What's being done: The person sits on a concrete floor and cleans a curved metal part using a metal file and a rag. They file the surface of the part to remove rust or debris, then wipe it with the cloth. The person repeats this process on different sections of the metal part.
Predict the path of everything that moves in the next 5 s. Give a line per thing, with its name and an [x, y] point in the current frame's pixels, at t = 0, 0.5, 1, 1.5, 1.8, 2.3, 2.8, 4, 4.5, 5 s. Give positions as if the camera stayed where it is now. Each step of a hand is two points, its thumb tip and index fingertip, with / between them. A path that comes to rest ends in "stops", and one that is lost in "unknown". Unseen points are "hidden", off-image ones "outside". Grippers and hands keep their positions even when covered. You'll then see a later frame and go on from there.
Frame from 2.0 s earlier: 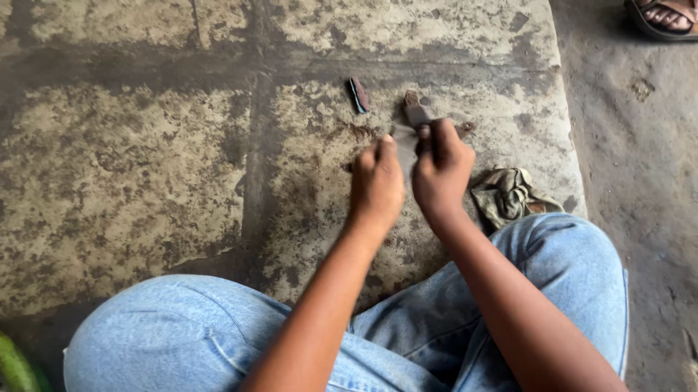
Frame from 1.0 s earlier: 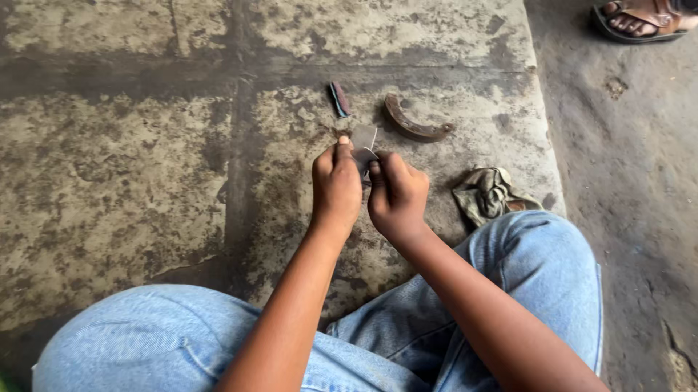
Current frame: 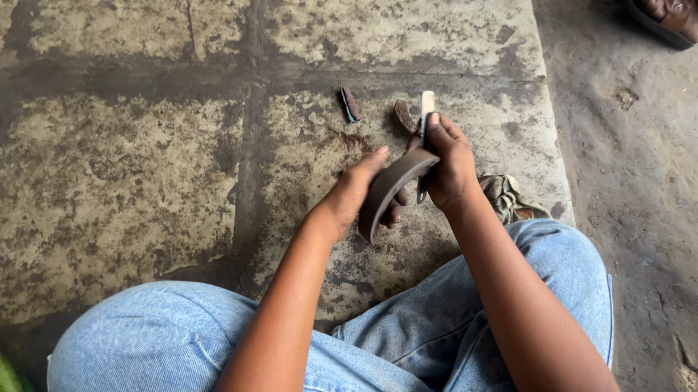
curved metal brake shoe: [389, 183] [364, 175] [374, 170] [374, 175] [373, 175] [377, 176] [379, 167] [353, 150] [359, 153] [368, 150]
flat metal file blade: [425, 136] [365, 154] [384, 142] [382, 161] [385, 155] [389, 147] [396, 128] [372, 175] [369, 174] [375, 166]
left hand: [378, 150]/[401, 188] [352, 150]/[375, 153] [357, 149]/[371, 187] [359, 149]/[376, 179] [358, 148]/[380, 173] [362, 147]/[381, 171] [363, 149]/[377, 178] [332, 126]/[356, 146] [338, 131]/[359, 150] [345, 132]/[370, 154]
right hand: [434, 120]/[425, 121] [379, 165]/[386, 165] [396, 146]/[393, 156] [392, 167]/[403, 175] [391, 166]/[404, 181] [397, 148]/[405, 167] [402, 132]/[414, 151] [363, 185]/[371, 171] [361, 186]/[371, 173] [375, 180]/[382, 171]

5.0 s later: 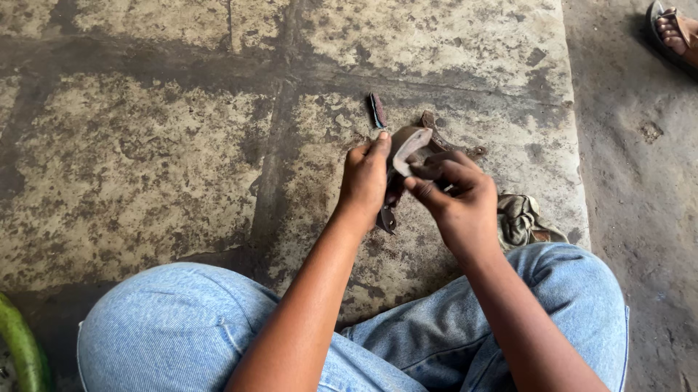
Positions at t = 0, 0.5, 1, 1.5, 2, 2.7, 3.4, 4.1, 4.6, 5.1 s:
curved metal brake shoe: [400, 156] [395, 157] [400, 150] [400, 160] [409, 158] [397, 152] [365, 154] [353, 156] [369, 167] [373, 173]
flat metal file blade: [409, 172] [404, 178] [405, 176] [426, 189] [425, 186] [427, 156] [400, 190] [386, 201] [383, 212] [382, 214]
left hand: [380, 136]/[401, 159] [377, 132]/[401, 153] [383, 127]/[409, 154] [381, 134]/[408, 156] [397, 135]/[415, 164] [389, 136]/[404, 142] [352, 117]/[370, 110] [351, 113]/[360, 133] [381, 119]/[404, 140] [389, 129]/[407, 148]
right hand: [408, 185]/[415, 177] [403, 190]/[416, 182] [402, 188]/[414, 182] [410, 190]/[415, 181] [418, 185]/[420, 178] [440, 161]/[434, 178] [389, 199]/[387, 208] [393, 209]/[398, 202] [391, 222]/[388, 211] [390, 221]/[387, 214]

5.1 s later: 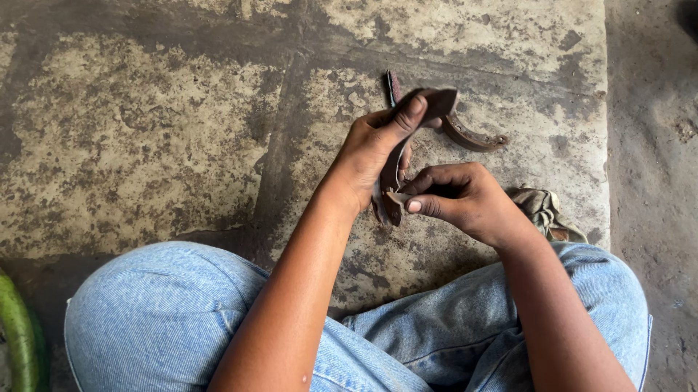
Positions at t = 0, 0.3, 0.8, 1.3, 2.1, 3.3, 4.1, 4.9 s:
curved metal brake shoe: [394, 156] [398, 160] [403, 158] [404, 144] [408, 172] [416, 177] [412, 154] [385, 190]
flat metal file blade: [400, 199] [403, 204] [450, 152] [415, 165] [442, 133] [443, 134] [450, 183] [441, 217]
left hand: [417, 107]/[431, 130] [422, 111]/[435, 137] [417, 108]/[436, 135] [388, 111]/[416, 155] [415, 132]/[419, 180] [409, 144]/[410, 173] [414, 105]/[405, 150] [399, 186]/[391, 179]
right hand: [408, 208]/[405, 199] [404, 214]/[409, 204] [451, 144]/[458, 154] [418, 172]/[425, 166] [445, 137]/[446, 137] [450, 154]/[451, 146] [461, 164]/[460, 147] [445, 158]/[434, 160]

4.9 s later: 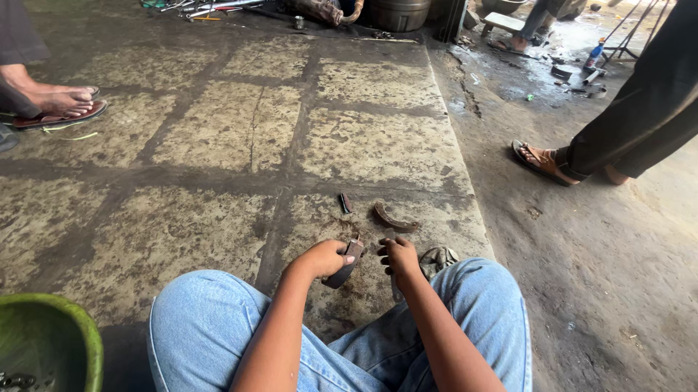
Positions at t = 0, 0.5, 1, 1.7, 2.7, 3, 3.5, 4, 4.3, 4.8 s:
curved metal brake shoe: [345, 265] [354, 261] [360, 247] [361, 245] [360, 247] [358, 248] [361, 248] [329, 258] [330, 264] [334, 260]
flat metal file blade: [395, 285] [376, 252] [400, 217] [376, 234] [387, 214] [379, 218] [388, 225] [396, 230] [386, 244] [367, 271]
left hand: [353, 259]/[349, 257] [360, 239]/[358, 239] [351, 225]/[353, 256] [342, 230]/[350, 257] [345, 231]/[352, 253] [344, 236]/[352, 259] [346, 237]/[355, 260] [305, 220]/[324, 227] [308, 219]/[324, 228] [290, 212]/[318, 226]
right hand: [387, 239]/[381, 243] [370, 229]/[365, 234] [406, 212]/[401, 212] [379, 232]/[372, 243] [382, 227]/[380, 230] [383, 223]/[379, 225] [391, 249]/[383, 246] [397, 234]/[396, 239] [376, 289]/[368, 286] [357, 254]/[348, 259]

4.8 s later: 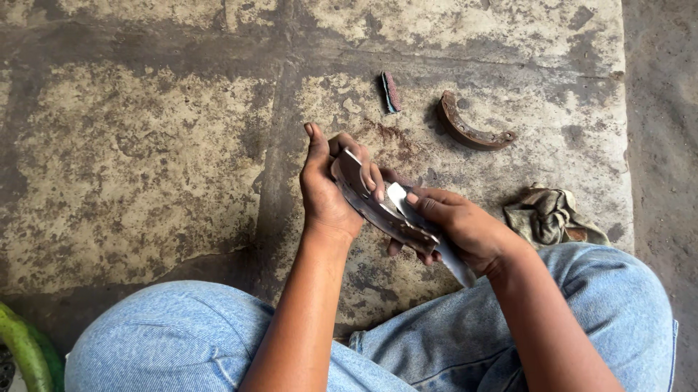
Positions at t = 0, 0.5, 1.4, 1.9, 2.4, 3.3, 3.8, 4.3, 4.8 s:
curved metal brake shoe: [376, 212] [380, 156] [405, 151] [434, 167] [433, 164] [399, 184] [407, 178] [408, 188] [383, 158]
flat metal file blade: [425, 226] [447, 174] [457, 199] [516, 184] [513, 179] [475, 137] [424, 169] [424, 165] [409, 186]
left hand: [302, 128]/[352, 158] [299, 122]/[366, 127] [371, 136]/[396, 121] [377, 168]/[416, 134] [382, 166]/[420, 131] [394, 156]/[417, 184] [392, 159]/[415, 171] [393, 163]/[416, 175] [363, 143]/[390, 155]
right hand: [414, 203]/[395, 198] [426, 173]/[436, 155] [460, 159]/[461, 152] [494, 153]/[501, 147] [488, 150]/[492, 143] [464, 150]/[468, 126] [425, 175]/[434, 179] [432, 170]/[433, 172] [404, 199]/[410, 177]

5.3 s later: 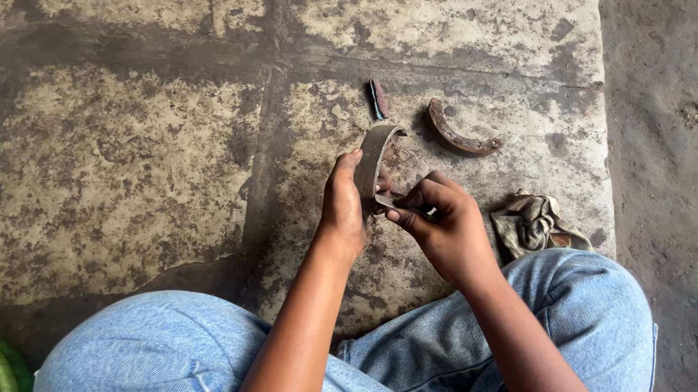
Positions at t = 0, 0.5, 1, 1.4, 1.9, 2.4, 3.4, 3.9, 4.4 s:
curved metal brake shoe: [372, 161] [381, 163] [400, 175] [400, 189] [409, 175] [410, 161] [424, 165] [420, 150] [412, 149]
flat metal file blade: [389, 203] [396, 209] [407, 188] [422, 163] [437, 150] [429, 182] [444, 144] [486, 127] [531, 109]
left hand: [354, 152]/[389, 154] [359, 154]/[399, 157] [373, 161]/[400, 173] [386, 168]/[409, 186] [387, 161]/[406, 181] [396, 156]/[404, 182] [408, 154]/[416, 189] [405, 144]/[406, 178] [395, 142]/[399, 174]
right hand: [389, 216]/[408, 213] [391, 222]/[403, 209] [405, 204]/[416, 185] [418, 179]/[434, 172] [431, 165]/[446, 176] [424, 188]/[439, 195] [476, 138]/[460, 157] [530, 118]/[506, 142] [527, 122]/[513, 143]

